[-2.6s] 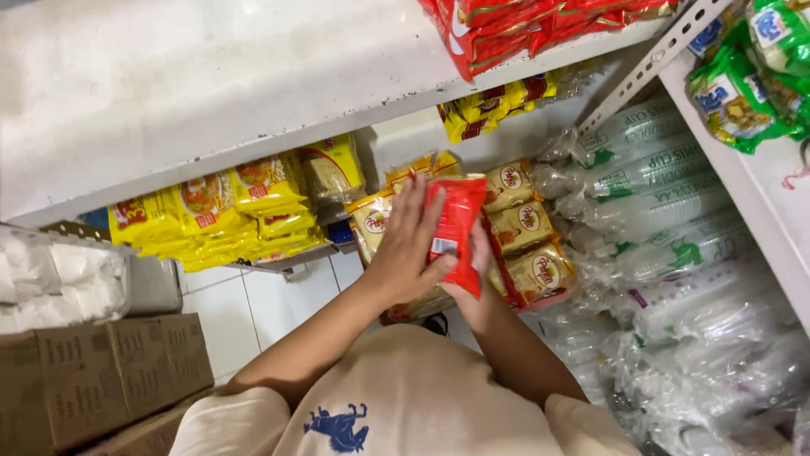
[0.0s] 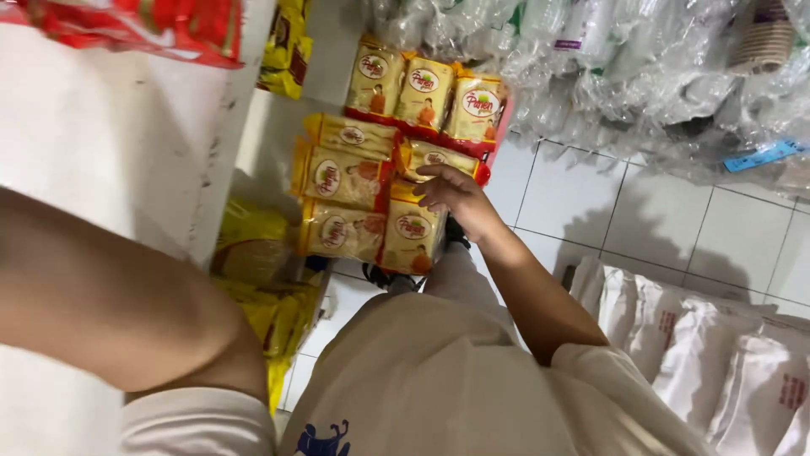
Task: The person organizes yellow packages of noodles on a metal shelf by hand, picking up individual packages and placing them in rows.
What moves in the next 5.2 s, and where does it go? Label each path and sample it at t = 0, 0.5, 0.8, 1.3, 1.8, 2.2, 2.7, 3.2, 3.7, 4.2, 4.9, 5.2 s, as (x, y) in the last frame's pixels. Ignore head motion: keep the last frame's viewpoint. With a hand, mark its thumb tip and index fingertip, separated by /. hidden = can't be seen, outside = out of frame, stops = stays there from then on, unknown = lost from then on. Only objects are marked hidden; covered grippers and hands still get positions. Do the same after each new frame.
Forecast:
yellow Panen noodle packet: (477, 110) (477, 110) (495, 134) (510, 137) (463, 180) (368, 241) (318, 283) (301, 266) (328, 276) (364, 270) (331, 287) (355, 289)
right hand: (435, 190)/(423, 174) (529, 168)/(522, 162) (515, 156)/(511, 147) (523, 148)/(509, 149) (479, 192)/(468, 165) (387, 258)/(386, 217) (301, 284)/(287, 224) (308, 282)/(287, 226) (362, 278)/(329, 227) (375, 294)/(341, 229) (334, 326)/(330, 269) (352, 257)/(342, 228)

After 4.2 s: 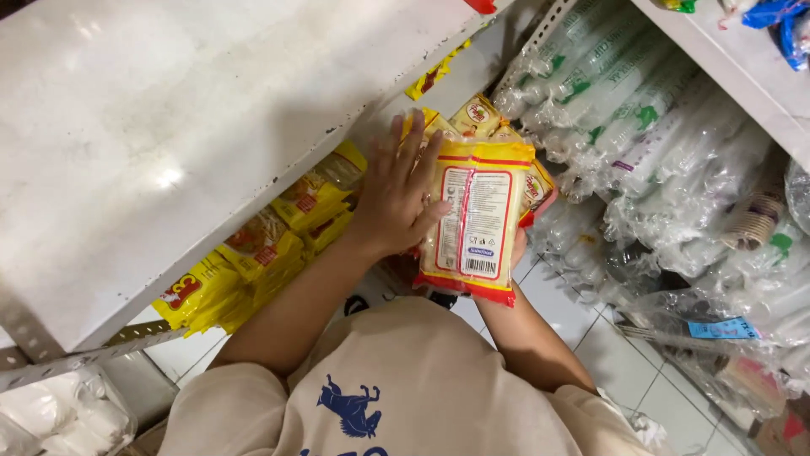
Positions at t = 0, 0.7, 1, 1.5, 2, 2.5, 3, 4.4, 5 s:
yellow Panen noodle packet: (476, 218) (446, 219) (460, 234) (461, 223) (487, 184) (505, 128) (549, 127) (383, 12) outside
left hand: (457, 214)/(447, 143) (445, 210)/(440, 181) (442, 203)/(442, 185) (423, 165)/(439, 170) (470, 182)/(464, 154) (495, 125)/(487, 108) (541, 122)/(527, 102) outside outside
right hand: (504, 223)/(475, 177) (430, 252)/(486, 184) (483, 196)/(484, 172) (509, 179)/(493, 179) (545, 151)/(526, 141) (541, 200)/(529, 200) (537, 217)/(527, 212) (427, 90)/(419, 98) (428, 78)/(408, 68)

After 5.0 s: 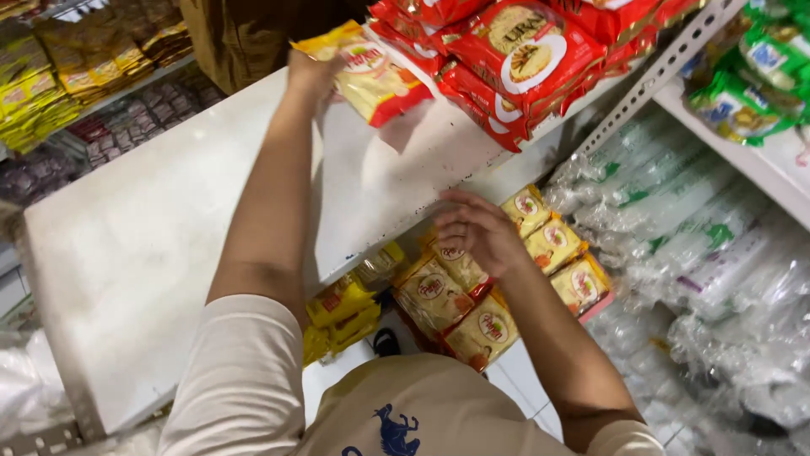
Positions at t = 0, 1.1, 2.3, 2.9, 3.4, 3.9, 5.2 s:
yellow Panen noodle packet: (364, 73) hidden hidden (407, 120) stops
yellow Panen noodle packet: (578, 286) (578, 286) (602, 332) (580, 326) (475, 345) (417, 361) (416, 330)
left hand: (350, 53)/(338, 38) (533, 238)/(532, 237) (590, 330)/(571, 331) (562, 300)/(559, 287) (463, 312)/(462, 294) (383, 315)/(401, 310) (403, 335)/(405, 307)
right hand: (466, 210)/(448, 195) (606, 346)/(590, 338) (606, 349)/(589, 344) (600, 324)/(602, 291) (501, 319)/(497, 301) (466, 323)/(447, 311) (423, 370)/(437, 323)

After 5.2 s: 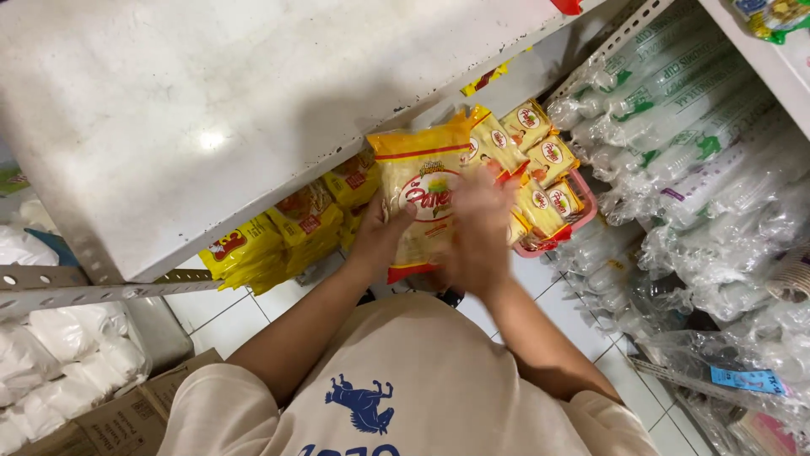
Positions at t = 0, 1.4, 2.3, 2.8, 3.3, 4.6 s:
yellow Panen noodle packet: (427, 199) (561, 203) hidden hidden hidden hidden
yellow Panen noodle packet: (549, 158) hidden hidden hidden hidden (563, 129)
left hand: (410, 208)/(408, 186) (511, 159)/(502, 130) unknown
right hand: (432, 240)/(455, 184) (591, 212)/(562, 165) outside unknown

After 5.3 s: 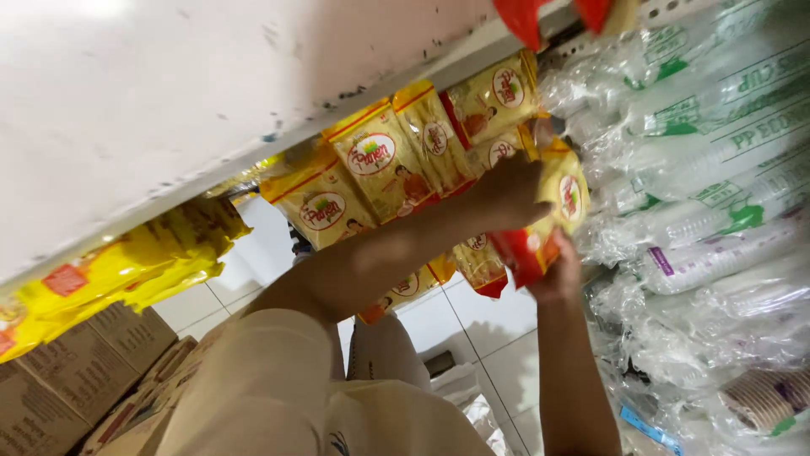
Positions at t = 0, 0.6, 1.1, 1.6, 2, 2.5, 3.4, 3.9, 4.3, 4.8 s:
yellow Panen noodle packet: (547, 209) (367, 288) (165, 383) outside outside outside outside outside outside outside
left hand: (547, 209)/(535, 172) (368, 280)/(369, 207) (222, 281)/(252, 235) (130, 394)/(234, 304) (272, 430)/(304, 341) outside/(365, 410) (341, 414)/(344, 362) (352, 455)/(341, 368) outside outside
right hand: (556, 229)/(530, 211) (429, 278)/(449, 225) (346, 295)/(338, 270) (371, 412)/(360, 380) outside outside outside/(331, 447) (318, 453)/(403, 431) outside/(424, 444) outside

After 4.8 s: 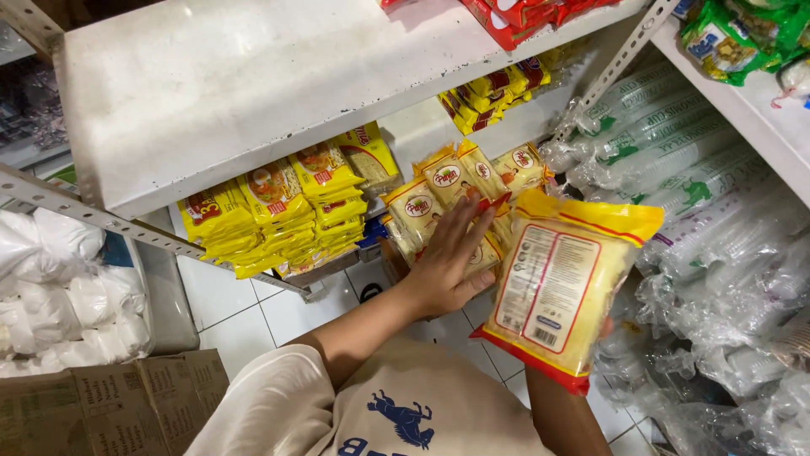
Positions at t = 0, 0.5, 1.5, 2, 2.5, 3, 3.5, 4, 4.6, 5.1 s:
yellow Panen noodle packet: (561, 288) (561, 283) (490, 253) (360, 191) (72, 75) (48, 46) (58, 59) hidden hidden hidden
yellow Panen noodle packet: hidden hidden hidden hidden (460, 272) (460, 272) (460, 272) (460, 272) (468, 271) (474, 249)
left hand: (500, 281)/(496, 216) (523, 289)/(537, 232) (473, 276)/(455, 229) (328, 209)/(331, 172) (123, 208)/(99, 171) (159, 203)/(128, 168) (289, 227)/(295, 215) (451, 280)/(450, 272) (476, 257)/(473, 223) (479, 228)/(461, 203)
right hand: (569, 308)/(575, 231) (575, 303)/(575, 237) (524, 246)/(566, 210) (413, 243)/(412, 197) (146, 75)/(154, 85) (100, 58)/(122, 82) (424, 116)/(408, 104) (509, 283)/(504, 287) (475, 275)/(467, 275) (486, 262)/(471, 237)

